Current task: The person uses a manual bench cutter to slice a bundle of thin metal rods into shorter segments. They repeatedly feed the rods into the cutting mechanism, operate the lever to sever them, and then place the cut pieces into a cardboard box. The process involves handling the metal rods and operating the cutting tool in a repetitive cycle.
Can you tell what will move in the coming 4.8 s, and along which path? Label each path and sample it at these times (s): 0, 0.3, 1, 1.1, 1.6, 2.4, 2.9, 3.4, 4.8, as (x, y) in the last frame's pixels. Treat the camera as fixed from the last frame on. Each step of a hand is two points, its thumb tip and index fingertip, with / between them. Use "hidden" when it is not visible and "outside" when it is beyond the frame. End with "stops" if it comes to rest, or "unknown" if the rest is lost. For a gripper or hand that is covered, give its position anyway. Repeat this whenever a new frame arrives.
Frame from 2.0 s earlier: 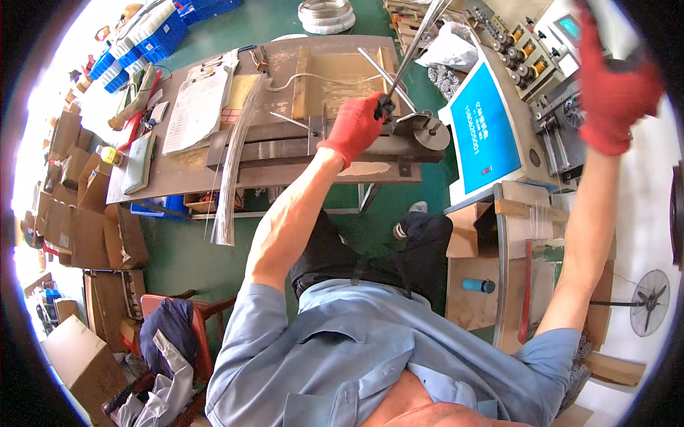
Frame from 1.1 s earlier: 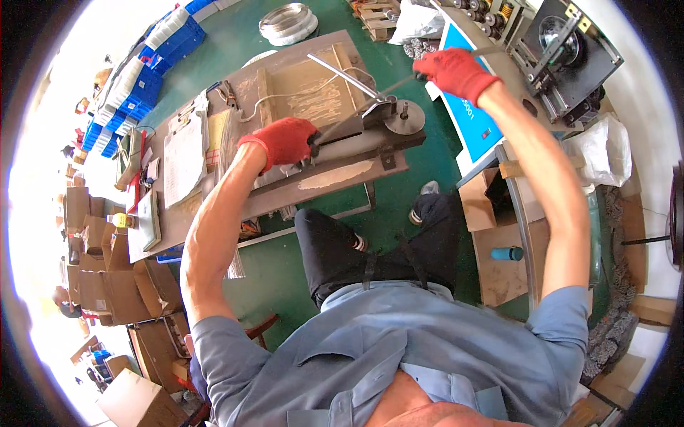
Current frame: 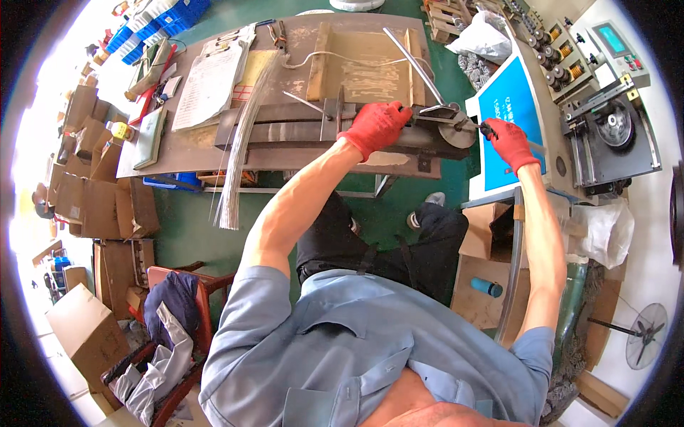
bundle of thin metal rods: (438, 120) (436, 120) (445, 121) (439, 121) (449, 121) (437, 120) (446, 122) (449, 124) (397, 122)
steel lever handle of bench tool: (413, 64) (413, 64) (413, 64) (413, 64) (413, 64) (413, 64) (493, 117) (465, 189) (360, 141)
right hand: (491, 132)/(485, 122) (486, 133)/(479, 123) (485, 132)/(481, 127) (484, 132)/(480, 127) (476, 131)/(478, 123) (466, 134)/(428, 89) (479, 144)/(473, 106) (471, 157)/(474, 162) (414, 129)/(407, 126)

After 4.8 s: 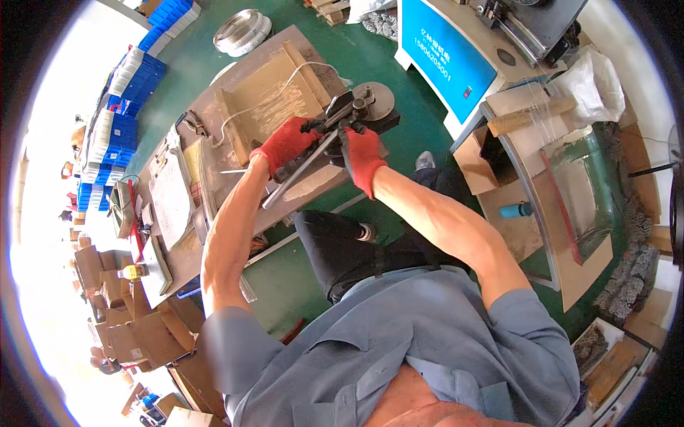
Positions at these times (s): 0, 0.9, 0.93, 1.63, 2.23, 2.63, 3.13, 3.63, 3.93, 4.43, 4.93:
bundle of thin metal rods: (324, 130) (338, 103) (336, 103) (338, 93) (227, 103) (232, 98) (267, 97) (266, 101) (261, 113) (277, 109) (273, 113)
steel lever handle of bench tool: (302, 169) (456, 92) (458, 89) (388, 34) (334, 45) stops
left hand: (318, 133)/(325, 125) (343, 100)/(349, 110) (345, 99)/(349, 111) (352, 107)/(347, 102) (216, 99)/(232, 87) (225, 92)/(237, 89) (261, 92)/(273, 88) (256, 96)/(270, 91) (259, 107)/(270, 107) (266, 106)/(282, 92) (264, 119)/(282, 106)
right hand: (343, 125)/(336, 127) (368, 58)/(364, 66) (367, 58)/(363, 65) (368, 53)/(362, 55) (363, 113)/(351, 83) (364, 118)/(350, 87) (362, 118)/(350, 90) (359, 119)/(347, 90) (359, 118)/(348, 89) (358, 118)/(347, 88) (352, 118)/(343, 89)

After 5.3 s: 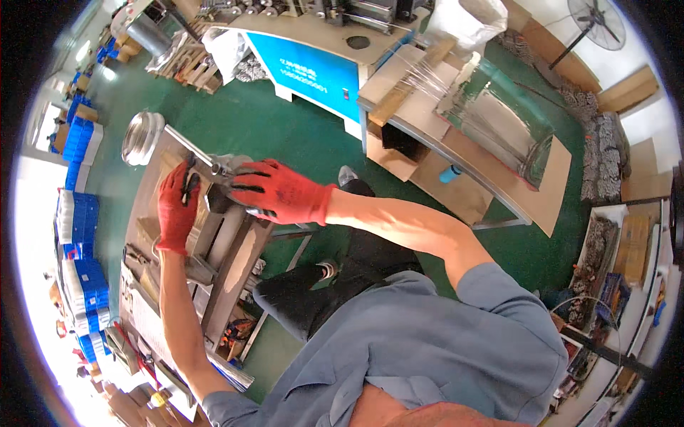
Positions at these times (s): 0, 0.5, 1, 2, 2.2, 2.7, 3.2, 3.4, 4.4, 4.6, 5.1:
bundle of thin metal rods: (438, 91) (438, 91) (438, 91) (438, 91) (438, 91) (438, 91) (426, 74) (427, 99) (531, 58) (557, 67) (540, 83)
steel lever handle of bench tool: (189, 146) (184, 154) (176, 180) (174, 187) stops
left hand: (195, 183)/(190, 158) (246, 169)/(241, 149) (246, 165)/(239, 149) (213, 265)/(181, 263) (212, 235)/(181, 223) (230, 169)/(216, 156) (230, 174)/(215, 160) (230, 175)/(214, 159) (229, 164)/(213, 152) stops
right hand: (255, 212)/(234, 195) (432, 152)/(433, 124) (461, 143)/(461, 131) (366, 168)/(353, 153) (365, 168)/(351, 151) (361, 157)/(335, 130) (422, 81)/(442, 76) (413, 102)/(429, 91) (547, 17)/(543, 18) (565, 40)/(565, 42) (543, 57)/(550, 56)

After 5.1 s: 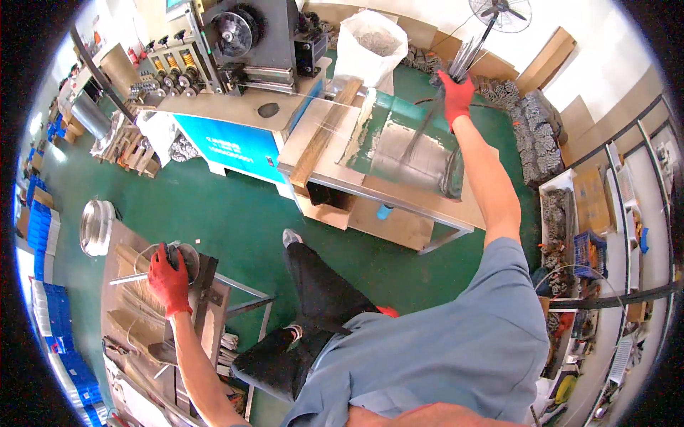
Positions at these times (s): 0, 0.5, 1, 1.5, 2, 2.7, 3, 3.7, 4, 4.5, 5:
bundle of thin metal rods: (440, 98) (447, 74) (249, 158) (124, 319) (107, 356) (108, 336) (112, 336) (74, 325) (69, 317) (71, 309) (80, 336)
left hand: (174, 252)/(160, 243) (175, 251)/(158, 239) (277, 201)/(212, 177) (170, 303)/(159, 289) (147, 299)/(142, 285) (172, 300)/(159, 291) (173, 300)/(163, 292) (179, 300)/(167, 294) stops
right hand: (438, 71)/(446, 67) (448, 44)/(444, 51) outside/(249, 5) (82, 214)/(80, 212) unknown

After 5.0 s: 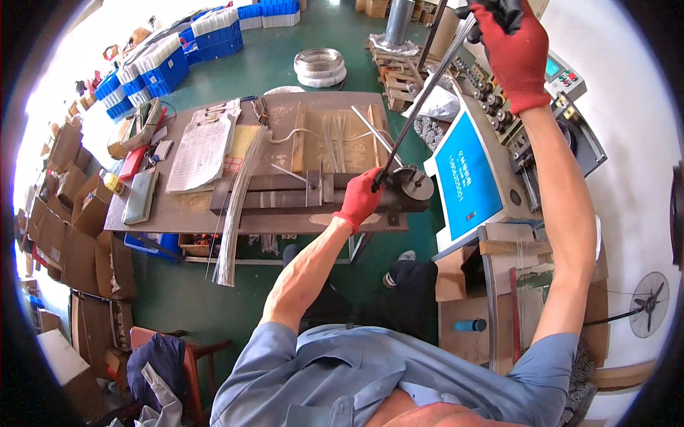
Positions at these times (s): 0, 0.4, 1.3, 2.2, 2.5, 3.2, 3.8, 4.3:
bundle of thin metal rods: (423, 98) (412, 108) (432, 115) (392, 173) (397, 176) (400, 180) stops
left hand: (381, 184)/(384, 168) (378, 187)/(379, 172) (385, 174)/(387, 162) (340, 193)/(339, 186) (355, 185)/(351, 184) (368, 187)/(370, 181) (366, 192)/(371, 180) (377, 192)/(375, 180)
right hand: (483, 8)/outside (466, 2)/outside (407, 149)/(391, 138) (438, 163)/(435, 158) (440, 173)/(438, 170) (443, 180)/(440, 175) (435, 183)/(433, 181) (435, 184)/(432, 182)

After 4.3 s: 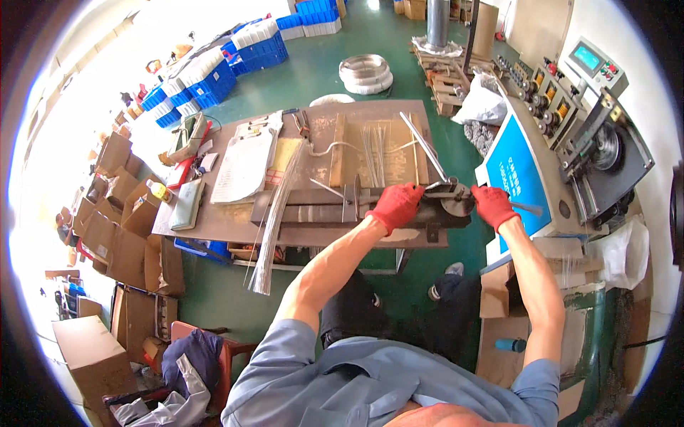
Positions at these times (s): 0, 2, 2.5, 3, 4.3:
steel lever handle of bench tool: (423, 145) (423, 145) (423, 145) (426, 145) (432, 262)
right hand: (479, 197)/(477, 194) (471, 198)/(472, 192) (465, 200)/(448, 162) (470, 201)/(437, 163) (436, 251)/(427, 252)

